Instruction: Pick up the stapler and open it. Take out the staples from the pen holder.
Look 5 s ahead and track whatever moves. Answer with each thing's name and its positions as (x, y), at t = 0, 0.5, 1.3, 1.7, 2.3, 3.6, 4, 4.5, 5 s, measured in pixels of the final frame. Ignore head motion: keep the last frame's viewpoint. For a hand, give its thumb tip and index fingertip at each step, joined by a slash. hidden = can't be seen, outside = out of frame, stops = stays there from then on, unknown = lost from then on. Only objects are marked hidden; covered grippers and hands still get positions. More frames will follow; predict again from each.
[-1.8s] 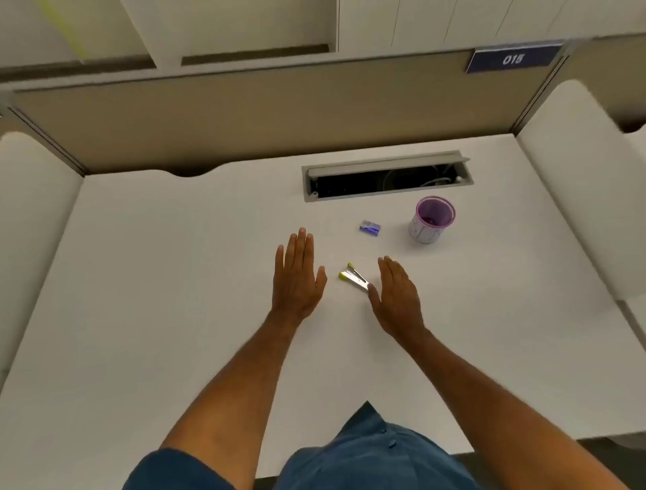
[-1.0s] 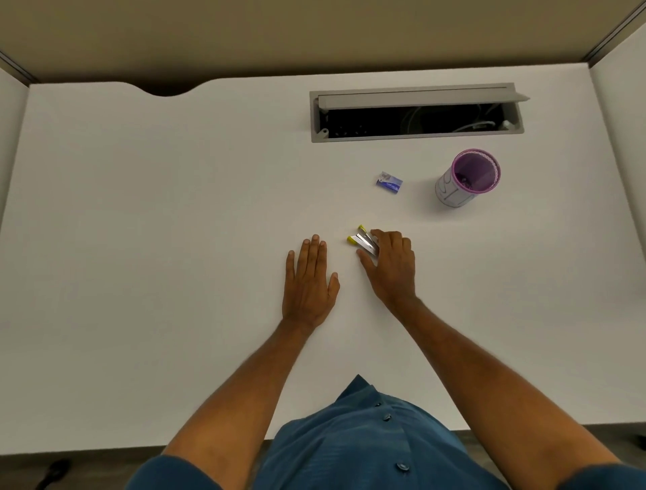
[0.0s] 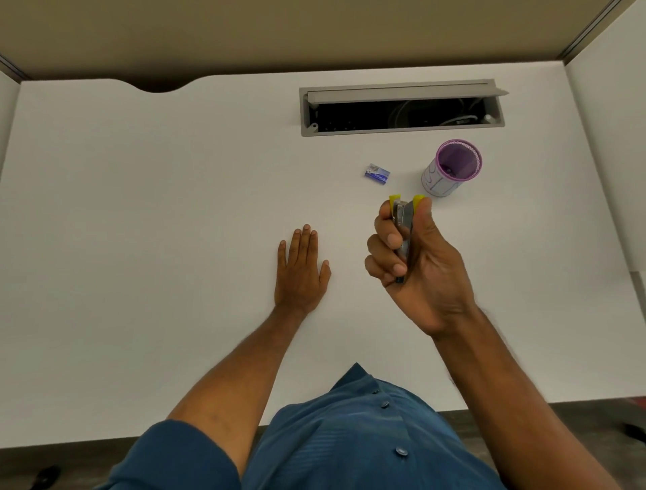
small metal stapler with yellow tips: (404, 232) (415, 244) (388, 248) (372, 260) (361, 271) (352, 291) (350, 292) (344, 296) (346, 298)
left hand: (323, 262)/(309, 233) (324, 260)/(310, 232) (345, 226)/(366, 228) (359, 239)/(388, 232) (353, 244)/(381, 239) (339, 238)/(382, 244) (336, 241)/(377, 251) (331, 249)/(364, 262) (331, 255)/(345, 263)
right hand: (416, 201)/(375, 215) (432, 207)/(380, 222) (408, 221)/(380, 202) (403, 243)/(381, 224) (381, 246)/(373, 232) (343, 277)/(349, 245) (342, 280)/(348, 259) (343, 283)/(349, 272) (354, 281)/(349, 272)

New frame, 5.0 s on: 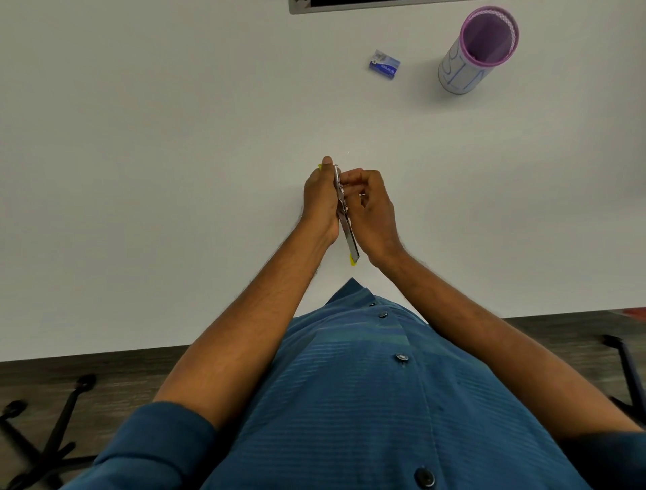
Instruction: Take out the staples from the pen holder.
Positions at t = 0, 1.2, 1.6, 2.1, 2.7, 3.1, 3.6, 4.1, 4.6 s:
small metal stapler with yellow tips: (344, 212) (346, 200) (349, 204) (345, 188) (346, 182) (346, 181) (346, 185) (343, 184) (320, 187)
left hand: (328, 164)/(343, 174) (336, 142)/(341, 153) (347, 140)/(341, 148) (350, 134)/(341, 140) (354, 130)/(343, 138) (354, 129)/(343, 137) (347, 126)/(334, 134) (345, 135)/(330, 134) (318, 147)/(320, 146)
right hand: (354, 192)/(348, 183) (358, 177)/(345, 163) (352, 186)/(343, 167) (351, 181)/(344, 157) (350, 182)/(341, 162) (351, 176)/(345, 166) (352, 170)/(340, 165) (341, 175)/(342, 167) (329, 187)/(324, 178)

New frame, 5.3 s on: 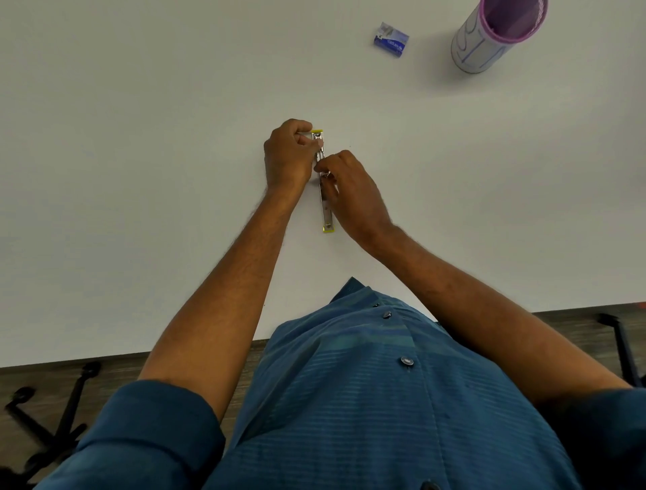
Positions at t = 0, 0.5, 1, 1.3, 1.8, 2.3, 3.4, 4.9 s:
small loose staple pieces: hidden (351, 163) (352, 159) (357, 147) hidden hidden hidden hidden
left hand: (319, 137)/(307, 126) (295, 159)/(285, 134) (294, 159)/(285, 132) (294, 160)/(286, 133) (294, 159)/(285, 132) (294, 160)/(285, 133) (294, 159)/(287, 133) (494, 46)/outside
right hand: (328, 178)/(320, 168) (362, 174)/(363, 158) (361, 162)/(360, 156) (363, 155)/(357, 144) (354, 147)/(352, 143) (355, 145)/(353, 143) (365, 144)/(365, 147) outside

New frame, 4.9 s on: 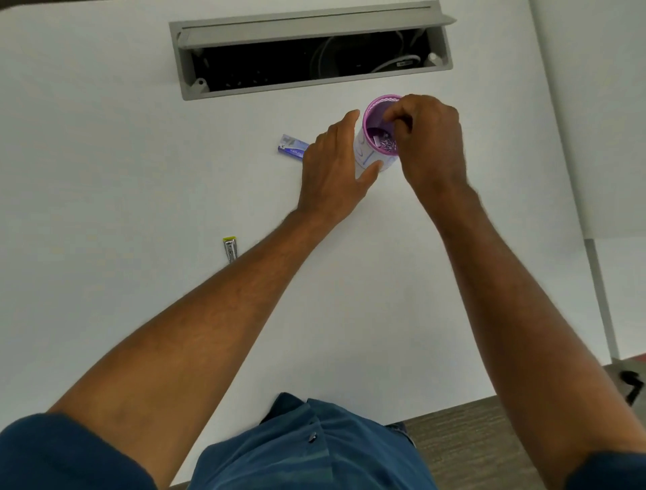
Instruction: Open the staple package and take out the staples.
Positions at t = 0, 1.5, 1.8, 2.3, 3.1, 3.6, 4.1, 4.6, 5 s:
small blue staple box: (293, 147) (292, 152) (278, 188) (256, 273) (251, 295) (252, 315) (261, 324) (264, 323) (257, 322)
left hand: (382, 158)/(352, 118) (212, 205)/(207, 181) (209, 181)/(225, 176) (224, 244)/(271, 246) (213, 254)/(265, 279) (220, 269)/(269, 261) (234, 273)/(278, 285) (236, 276)/(274, 294) (226, 275)/(265, 289)
right hand: (398, 110)/(393, 106) (300, 167)/(302, 148) (283, 203)/(289, 186) (259, 302)/(266, 260) (267, 319)/(266, 297) (251, 312)/(245, 287) (258, 306)/(255, 292) (273, 290)/(263, 283) (253, 312)/(251, 291)

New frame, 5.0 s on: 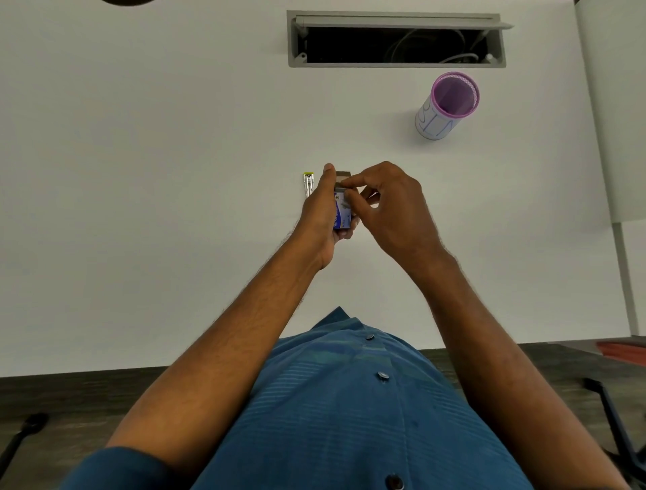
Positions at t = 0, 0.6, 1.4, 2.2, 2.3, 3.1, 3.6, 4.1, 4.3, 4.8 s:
small blue staple box: (343, 208) (343, 206) (343, 209) (343, 210) (343, 209) (352, 198) (347, 187) (339, 204) stops
silver strip of staples: hidden hidden (341, 199) (344, 198) (344, 199) (348, 190) (371, 199) (386, 205) (381, 220) hidden
left hand: (327, 169)/(351, 186) (329, 169)/(357, 188) (330, 171)/(352, 186) (331, 172)/(357, 185) (332, 172)/(357, 186) (338, 169)/(364, 176) (335, 169)/(369, 178) (326, 172)/(354, 194) (325, 173)/(353, 194) (327, 174)/(352, 186)
right hand: (348, 190)/(346, 179) (353, 183)/(351, 177) (349, 204)/(342, 191) (348, 206)/(346, 189) (345, 206)/(344, 188) (338, 191)/(354, 179) (343, 188)/(354, 172) (384, 213)/(385, 198) (379, 226)/(380, 210) (349, 201)/(350, 186)

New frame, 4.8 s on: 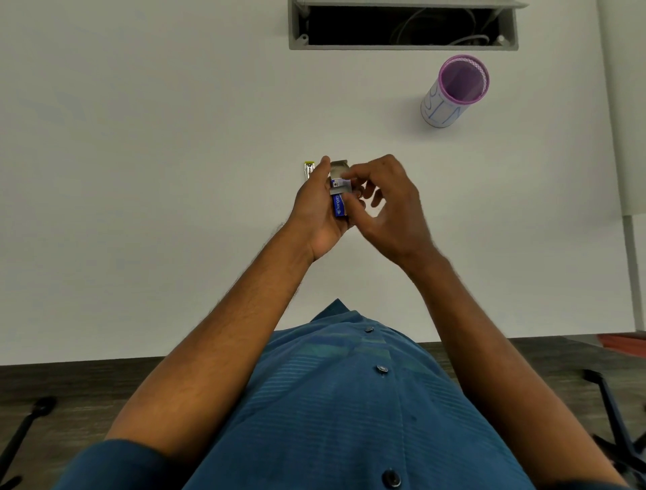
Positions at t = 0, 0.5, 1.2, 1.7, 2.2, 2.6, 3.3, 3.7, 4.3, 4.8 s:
small blue staple box: (340, 197) (345, 198) (348, 196) (349, 196) (350, 199) (353, 201) (353, 200) stops
left hand: (328, 163)/(354, 177) (330, 162)/(357, 178) (334, 159)/(366, 177) (337, 159)/(368, 182) (343, 164)/(369, 185) (348, 166)/(373, 189) (348, 174)/(371, 185) (347, 169)/(367, 182) (348, 167)/(367, 186) (352, 177)/(366, 187)
right hand: (350, 192)/(351, 176) (349, 180)/(348, 168) (359, 165)/(350, 161) (369, 163)/(358, 154) (370, 172)/(357, 168) (364, 174)/(358, 168) (365, 181)/(360, 171) (367, 180)/(361, 170) (371, 177)/(359, 167) (364, 177)/(362, 161)

